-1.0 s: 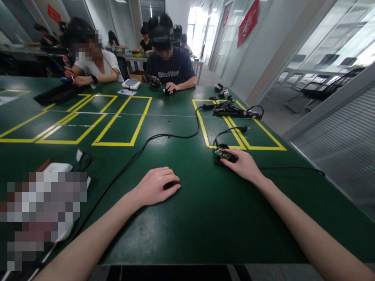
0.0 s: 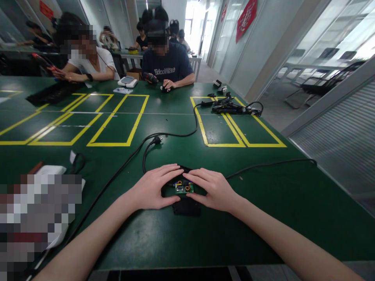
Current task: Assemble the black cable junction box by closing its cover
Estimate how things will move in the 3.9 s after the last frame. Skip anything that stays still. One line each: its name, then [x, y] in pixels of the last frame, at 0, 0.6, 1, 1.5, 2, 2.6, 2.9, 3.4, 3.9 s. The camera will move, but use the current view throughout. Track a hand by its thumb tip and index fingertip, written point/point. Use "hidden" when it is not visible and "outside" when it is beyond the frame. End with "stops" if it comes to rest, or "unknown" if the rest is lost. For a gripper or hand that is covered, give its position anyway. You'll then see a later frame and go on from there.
green circuit board with black power cable: [184, 187] [183, 188] [181, 178] [181, 176] [185, 191] [183, 183] [185, 184] [184, 185] [181, 179]
black junction box base: [186, 208] [186, 208] [186, 208] [186, 208] [185, 198] [183, 188] [185, 189] [184, 189] [181, 184]
left hand: [178, 198]/[185, 172] [174, 186]/[177, 181] [172, 179]/[176, 176] [170, 175]/[171, 174] [171, 188]/[173, 189] [172, 181]/[173, 182] [174, 182]/[175, 185] [173, 182]/[173, 188] [172, 177]/[172, 181]
right hand: [188, 194]/[182, 177] [189, 195]/[182, 183] [188, 182]/[181, 174] [195, 176]/[193, 177] [196, 187]/[196, 188] [194, 182]/[192, 181] [195, 192]/[194, 185] [192, 192]/[196, 188] [190, 185]/[191, 181]

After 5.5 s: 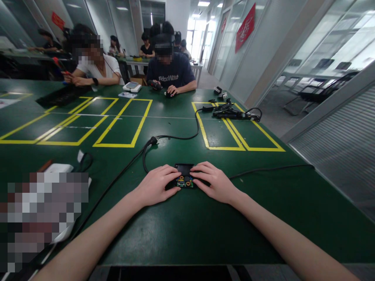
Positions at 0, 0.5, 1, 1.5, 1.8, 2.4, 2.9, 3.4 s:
black junction box cover: [185, 169] [186, 169] [187, 170] [186, 171] [185, 178] [184, 182] [186, 184] [188, 185]
left hand: [179, 187]/[183, 178] [179, 187]/[184, 178] [178, 187]/[183, 181] [175, 187]/[171, 179] [175, 187]/[174, 178] [177, 190]/[183, 179] [183, 190]/[183, 185] [186, 193]/[187, 182]
right hand: [194, 180]/[186, 178] [197, 174]/[190, 162] [197, 174]/[191, 167] [197, 175]/[190, 170] [195, 183]/[191, 180] [189, 190]/[185, 177] [187, 192]/[185, 183] [188, 193]/[187, 184]

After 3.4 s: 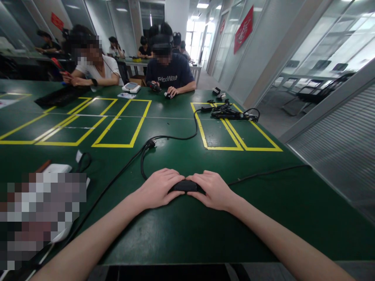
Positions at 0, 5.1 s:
black junction box base: [186, 190] [259, 152]
black junction box cover: [186, 185] [265, 144]
right hand: [187, 193]/[186, 184] [269, 149]/[268, 153]

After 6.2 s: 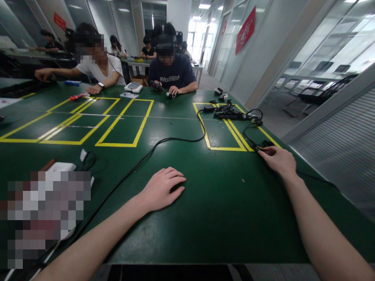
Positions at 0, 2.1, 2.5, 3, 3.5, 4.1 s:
green circuit board with black power cable: hidden hidden [196, 176] [188, 187] stops
black junction box cover: [267, 144] hidden [193, 165] [188, 177] [185, 167] [185, 167]
left hand: [184, 187]/[187, 182] [184, 188]/[187, 184] [186, 190]/[191, 176] [184, 196]/[186, 185] stops

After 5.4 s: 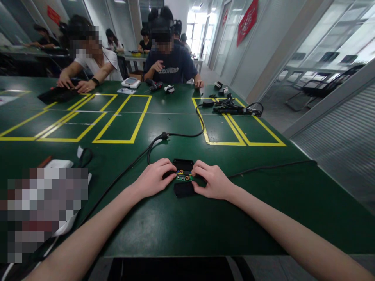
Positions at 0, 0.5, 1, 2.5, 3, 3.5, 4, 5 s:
green circuit board with black power cable: [185, 176] [183, 173] [182, 172] [183, 171] [184, 185] [185, 182] stops
left hand: [175, 175]/[176, 173] [174, 172]/[179, 168] [173, 172]/[171, 167] [166, 174]/[165, 175] [167, 187]/[164, 187] [169, 185]/[169, 185] [165, 185]/[167, 184] [176, 195]/[179, 170]
right hand: [194, 182]/[193, 179] [193, 178]/[188, 169] [192, 173]/[189, 166] [197, 172]/[194, 171] [196, 184]/[195, 183] [196, 191]/[199, 183] [191, 189]/[196, 183] [192, 169]/[188, 169]

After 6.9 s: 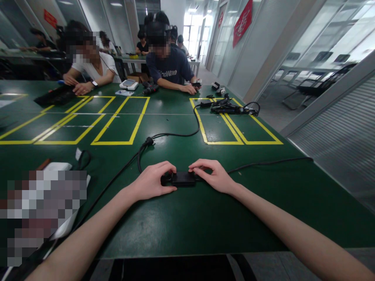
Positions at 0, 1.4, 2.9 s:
black junction box base: [184, 184] [185, 183] [243, 136]
black junction box cover: [183, 177] [185, 179] [241, 132]
left hand: [173, 188]/[174, 177] [181, 185]/[182, 178] [181, 184]/[190, 169]
right hand: [193, 169]/[188, 170] [188, 186]/[183, 177] [246, 132]/[251, 138]

